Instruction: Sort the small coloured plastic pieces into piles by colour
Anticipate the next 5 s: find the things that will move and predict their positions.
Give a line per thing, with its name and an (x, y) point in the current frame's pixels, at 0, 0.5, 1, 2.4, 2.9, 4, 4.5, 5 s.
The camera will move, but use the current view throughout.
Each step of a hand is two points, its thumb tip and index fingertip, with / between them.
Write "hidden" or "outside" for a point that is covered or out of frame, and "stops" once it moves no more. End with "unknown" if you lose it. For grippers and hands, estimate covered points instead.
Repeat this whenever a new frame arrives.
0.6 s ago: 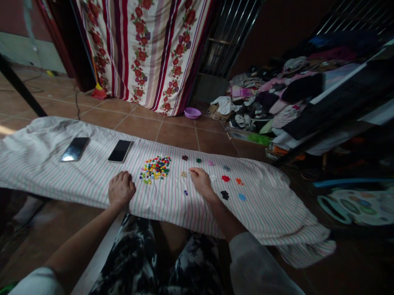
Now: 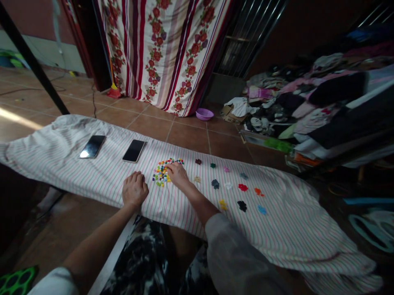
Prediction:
small grey plastic piece: hidden hidden (161, 164) (220, 185) (217, 188) hidden hidden hidden
right hand: (169, 170)/(165, 167) (164, 165)/(160, 166) (165, 164)/(161, 164) (222, 187)/(220, 184) (221, 192)/(217, 188) (191, 179)/(188, 179) (164, 167)/(162, 170) (163, 167)/(161, 168)

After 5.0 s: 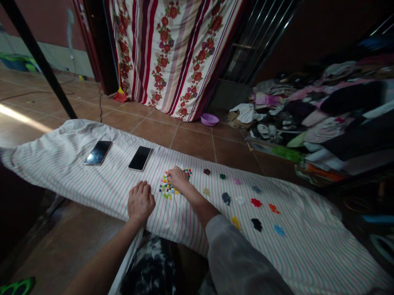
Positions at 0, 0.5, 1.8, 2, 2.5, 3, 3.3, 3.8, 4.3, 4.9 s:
small black plastic piece: (166, 173) (175, 179) (262, 228) (261, 228) (262, 228) (264, 225) hidden hidden hidden hidden
right hand: (170, 177)/(168, 178) (176, 181)/(175, 179) (267, 233)/(259, 225) (266, 233)/(258, 225) (266, 232)/(259, 225) (267, 227)/(263, 223) (229, 204)/(224, 201) (185, 181)/(180, 181) (182, 179)/(178, 180) (182, 179)/(179, 177)

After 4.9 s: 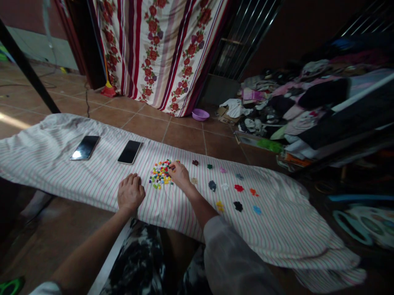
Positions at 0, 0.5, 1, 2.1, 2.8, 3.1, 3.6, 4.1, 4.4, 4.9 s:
small black plastic piece: (170, 167) (183, 174) (219, 182) (246, 205) (243, 207) (243, 207) (243, 206) hidden hidden hidden
right hand: (171, 170)/(168, 168) (186, 178)/(182, 175) (222, 185)/(217, 181) (250, 210)/(244, 203) (248, 214)/(240, 205) (250, 215)/(242, 207) (250, 216)/(244, 204) (251, 215)/(246, 205) (247, 210)/(245, 203) (184, 189)/(178, 186)

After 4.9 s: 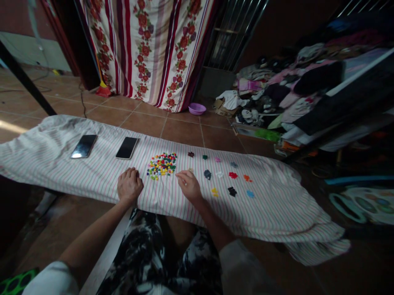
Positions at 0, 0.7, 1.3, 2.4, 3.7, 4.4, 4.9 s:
small black plastic piece: hidden hidden (169, 163) (196, 175) (235, 189) hidden hidden
right hand: (180, 178)/(175, 176) (170, 167)/(167, 164) (168, 167)/(167, 166) (199, 179)/(195, 175) (238, 198)/(232, 187) (245, 189)/(243, 184) (171, 169)/(168, 170)

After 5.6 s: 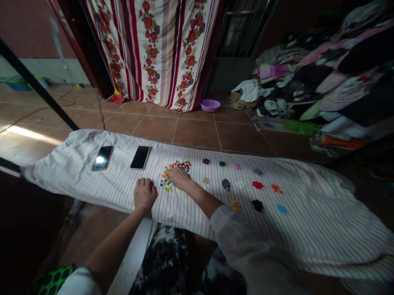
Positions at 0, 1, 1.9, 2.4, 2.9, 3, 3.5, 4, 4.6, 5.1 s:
small grey plastic piece: hidden (170, 177) (219, 191) (226, 188) (232, 186) (230, 187) (230, 186) (231, 187) hidden hidden
right hand: (171, 176)/(167, 177) (170, 181)/(170, 179) (220, 194)/(219, 191) unknown

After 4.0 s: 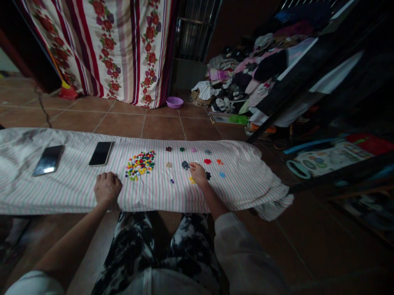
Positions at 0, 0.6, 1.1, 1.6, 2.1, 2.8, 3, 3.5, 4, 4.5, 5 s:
small grey plastic piece: hidden hidden hidden hidden (147, 161) (150, 166) (150, 167) (173, 167) (192, 166) (188, 166) (187, 165)
right hand: (193, 169)/(187, 164) (173, 166)/(168, 165) (149, 163)/(145, 163) (147, 164)/(143, 164) (144, 161)/(145, 160) (149, 168)/(152, 165) (151, 169)/(153, 166) (173, 168)/(173, 167) (194, 168)/(191, 166) (191, 167)/(187, 166) (190, 168)/(186, 165)

